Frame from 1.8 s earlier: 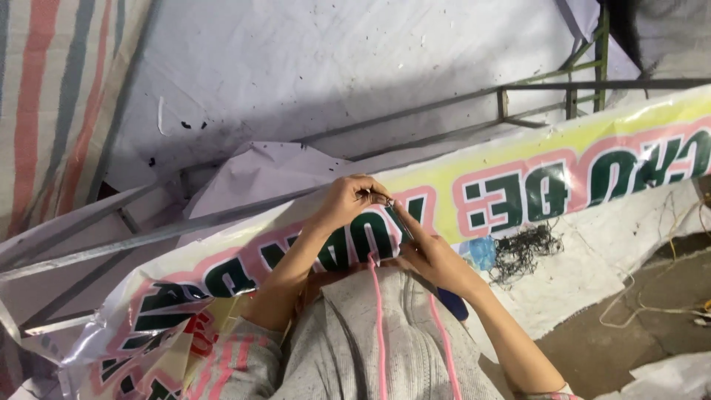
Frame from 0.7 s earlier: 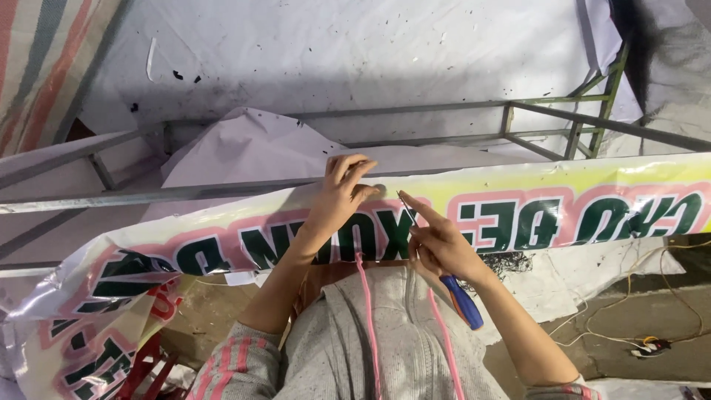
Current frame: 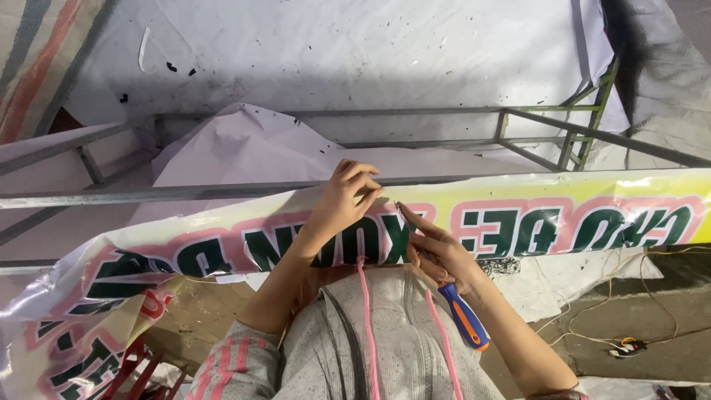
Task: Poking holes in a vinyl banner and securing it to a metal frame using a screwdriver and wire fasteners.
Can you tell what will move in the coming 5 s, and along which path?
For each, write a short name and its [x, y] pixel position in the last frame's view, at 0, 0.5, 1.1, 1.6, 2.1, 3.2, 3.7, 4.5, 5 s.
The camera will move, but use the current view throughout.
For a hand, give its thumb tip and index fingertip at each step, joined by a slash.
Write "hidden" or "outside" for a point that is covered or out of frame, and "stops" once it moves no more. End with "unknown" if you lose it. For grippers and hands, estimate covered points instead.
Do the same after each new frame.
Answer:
blue and orange screwdriver: [447, 287] [436, 275] [428, 259] [424, 254] [419, 242] [394, 231] [419, 224] [409, 231] [426, 221]
printed vinyl banner: [322, 230] [317, 230] [304, 234] stops
small black screw: [397, 203] [389, 194] [382, 187] [386, 194] hidden hidden hidden hidden hidden
left hand: [380, 189]/[374, 191] [381, 187]/[372, 176] [383, 191]/[386, 184] [383, 197]/[392, 186] [394, 194]/[395, 196] [385, 185]/[384, 186] [393, 185]/[394, 187] [391, 178]/[395, 184] [387, 182]/[397, 173]
right hand: [416, 236]/[399, 208] [406, 215]/[392, 199] [405, 208]/[389, 191] [406, 204]/[388, 190] [402, 204]/[387, 194] [414, 243]/[376, 229] [414, 233]/[428, 222] [395, 234]/[414, 228] [430, 247]/[437, 229]

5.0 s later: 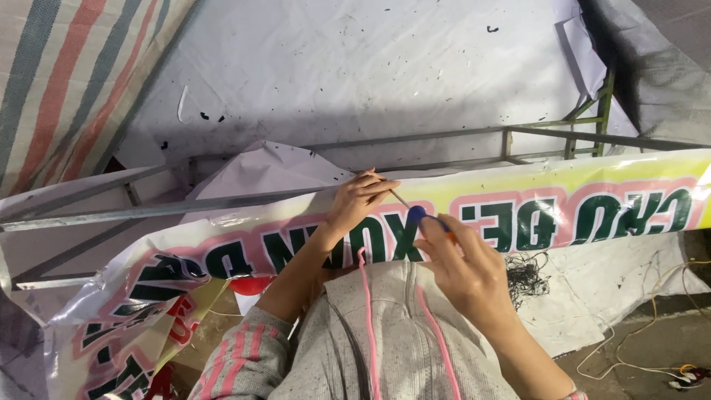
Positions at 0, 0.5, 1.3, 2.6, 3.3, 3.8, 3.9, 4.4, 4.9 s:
blue and orange screwdriver: [417, 214] [402, 230] [382, 246] [387, 248] stops
small black screw: hidden [379, 186] [373, 195] [366, 193] [367, 192] [367, 192] [368, 194] [365, 194] [363, 192]
left hand: [388, 191]/[396, 182] [399, 217]/[402, 215] [390, 236]/[395, 226] [387, 257]/[393, 239] [392, 242]/[397, 229] [386, 239]/[391, 233] [388, 240]/[388, 233] [397, 243]/[395, 230] [396, 242]/[400, 225]
right hand: [422, 239]/[426, 221] [383, 258]/[408, 230] [387, 303]/[363, 292] [384, 314]/[365, 289] [386, 309]/[370, 288] [373, 296]/[382, 276] [376, 311]/[366, 296] [386, 291]/[395, 280] [379, 294]/[388, 275]

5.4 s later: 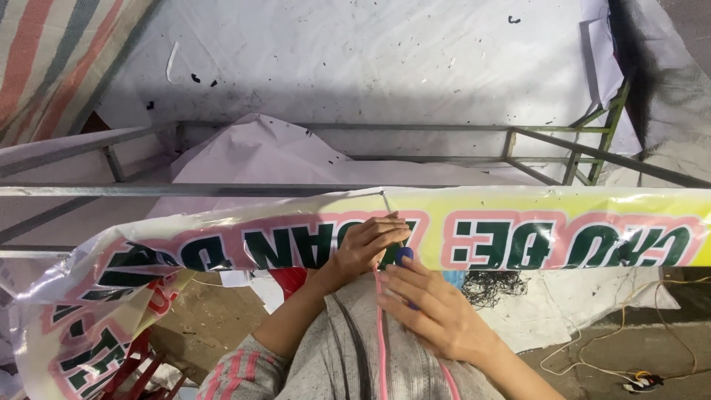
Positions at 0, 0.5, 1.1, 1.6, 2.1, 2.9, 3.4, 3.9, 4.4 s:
left hand: [399, 244]/[408, 232] [401, 239]/[395, 229] [390, 232]/[402, 228] [399, 242]/[403, 236] [395, 240]/[404, 235] [405, 238]/[412, 231] [370, 201]/[364, 187] [377, 202]/[375, 197] [379, 201]/[376, 189]
right hand: [392, 317]/[377, 295] [378, 300]/[372, 274] [388, 297]/[386, 286] [374, 308]/[403, 299] [397, 294]/[404, 286] [388, 302]/[394, 282] [405, 285]/[407, 260] [418, 273]/[406, 242] [405, 273]/[418, 248]

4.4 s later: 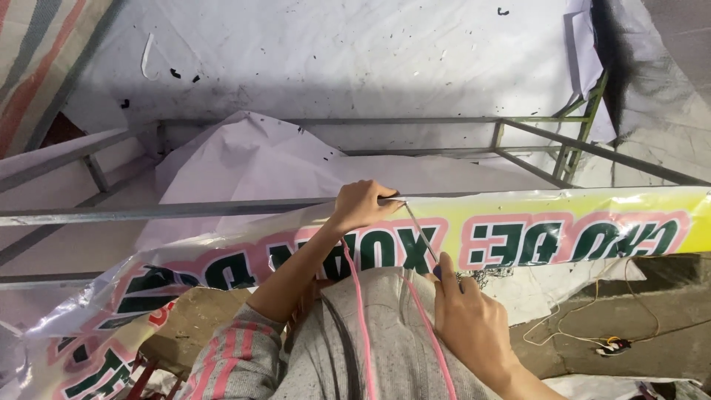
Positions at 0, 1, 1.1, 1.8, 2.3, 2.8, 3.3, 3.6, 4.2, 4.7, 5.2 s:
blue and orange screwdriver: [438, 269] [439, 266] [435, 268] [477, 276] [485, 189] [466, 150] [454, 144] [453, 156] [316, 167] [335, 172] [341, 176]
printed vinyl banner: [331, 239] [329, 240] [326, 241] [323, 242] [298, 267] [274, 246] [249, 252] [209, 273] [281, 243] [311, 232] [330, 231]
left hand: [398, 204]/[394, 191] [398, 199]/[394, 189] [399, 200]/[393, 191] [396, 201]/[385, 191] [253, 212]/[252, 200] [145, 271]/[135, 261] [96, 288]/[83, 276] [42, 281]/[22, 270] outside [11, 182]/[0, 178] [35, 181]/[35, 178]
right hand: [434, 279]/[447, 254] [440, 278]/[429, 247] [434, 277]/[411, 251] [541, 323]/[460, 256] [458, 190]/[471, 170] [453, 143]/[461, 141] [440, 137]/[449, 135] [435, 145]/[446, 143] [291, 181]/[302, 143] [323, 157]/[321, 158] [329, 159]/[327, 163]

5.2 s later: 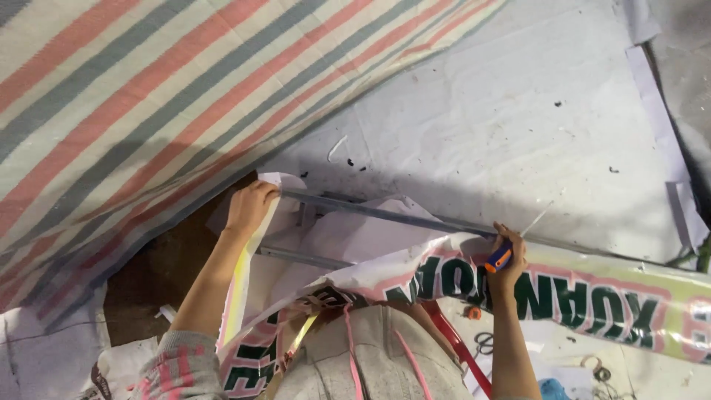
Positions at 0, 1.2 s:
blue and orange screwdriver: [509, 247] [283, 206]
printed vinyl banner: [505, 283] [396, 249]
left hand: [277, 195]/[276, 193] [284, 192]/[275, 165]
right hand: [500, 232]/[500, 234] [278, 205]/[275, 192]

